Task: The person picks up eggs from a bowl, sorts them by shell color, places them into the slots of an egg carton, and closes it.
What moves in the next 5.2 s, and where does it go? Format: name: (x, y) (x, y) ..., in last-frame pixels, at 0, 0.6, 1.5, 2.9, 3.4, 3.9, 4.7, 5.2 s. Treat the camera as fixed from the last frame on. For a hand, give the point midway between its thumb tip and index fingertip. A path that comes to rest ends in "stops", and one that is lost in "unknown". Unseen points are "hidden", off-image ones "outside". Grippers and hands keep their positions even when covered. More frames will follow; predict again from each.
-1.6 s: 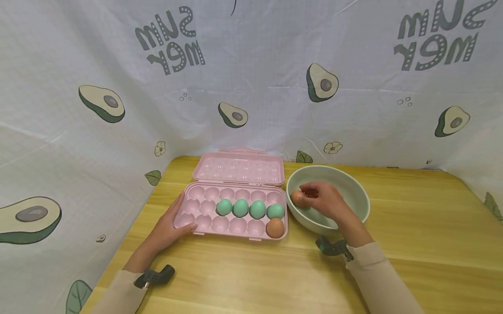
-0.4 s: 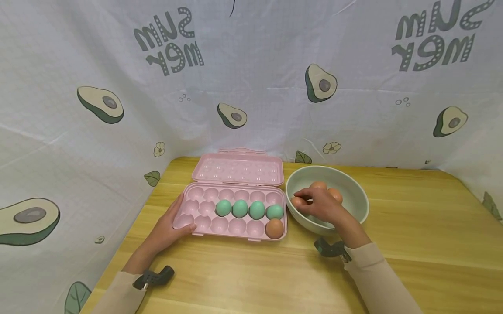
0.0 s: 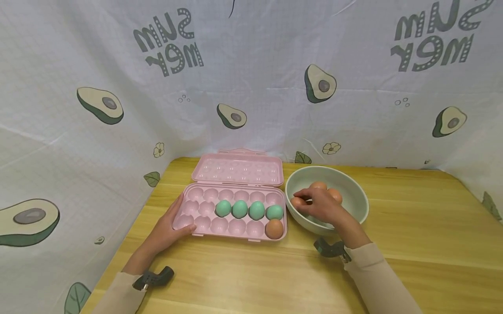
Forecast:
brown egg: (297, 203) (297, 200) (295, 190) (271, 200) (264, 208) (259, 216) (257, 222) (255, 227)
right hand: (305, 202) (304, 199) (304, 188) (279, 199) (271, 208) (267, 218) (265, 223) (267, 222)

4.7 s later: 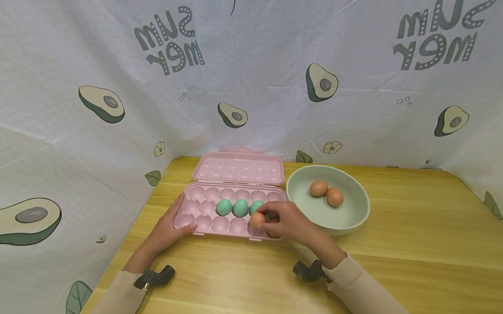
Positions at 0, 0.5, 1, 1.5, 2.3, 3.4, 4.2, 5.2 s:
right hand: (266, 223) (268, 221) (269, 218) (276, 210) (296, 194) (320, 184) (325, 187) (323, 193)

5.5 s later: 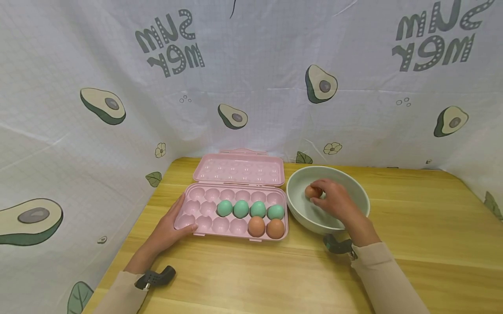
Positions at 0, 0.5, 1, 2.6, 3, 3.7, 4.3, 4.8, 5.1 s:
brown egg: (313, 193) (313, 197) (313, 198) (307, 191) (303, 189) (292, 192) (279, 199) (265, 195) (254, 196)
right hand: (322, 194) (319, 198) (319, 198) (314, 187) (311, 184) (299, 187) (286, 191) (271, 186) (260, 188)

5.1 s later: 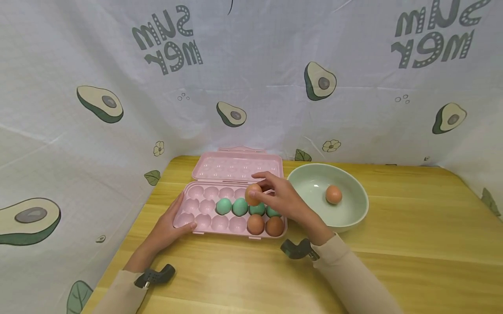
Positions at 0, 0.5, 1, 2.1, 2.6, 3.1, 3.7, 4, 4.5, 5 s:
brown egg: (253, 194) (243, 197) (241, 205) (238, 216) (238, 217) (237, 224) stops
right hand: (260, 186) (249, 190) (247, 199) (242, 216) (242, 217) (243, 216) (247, 213) (253, 204) (268, 193) (287, 182)

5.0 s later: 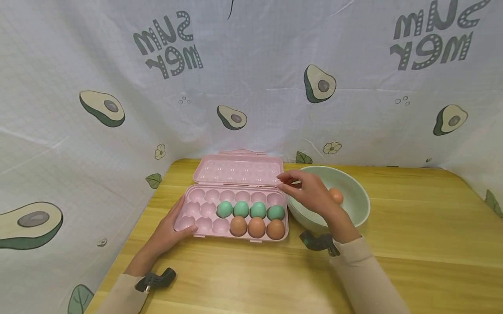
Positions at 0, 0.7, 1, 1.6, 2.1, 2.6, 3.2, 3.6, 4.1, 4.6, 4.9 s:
brown egg: (336, 196) (336, 196) (336, 196) (336, 196) (336, 196) (336, 196) (330, 198) (329, 199) (325, 201) (324, 205) (324, 206)
right hand: (288, 184) (315, 175) (323, 174) (334, 176) (338, 181) (340, 187) (338, 191) (337, 191) (334, 197) (331, 202) (331, 204)

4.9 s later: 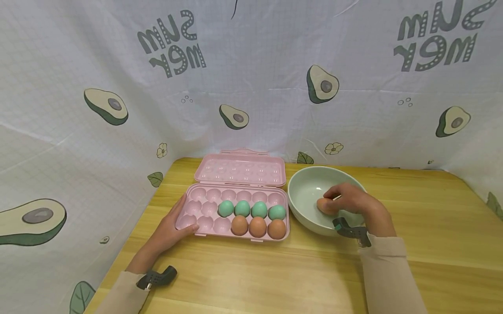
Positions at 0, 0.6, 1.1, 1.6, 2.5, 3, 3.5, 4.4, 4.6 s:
brown egg: (326, 206) (326, 206) (325, 199) (321, 194) (311, 186) (306, 182) (301, 182) (285, 186) (281, 188)
right hand: (332, 204) (333, 204) (333, 197) (330, 192) (320, 181) (316, 178) (310, 179) (293, 185) (289, 187)

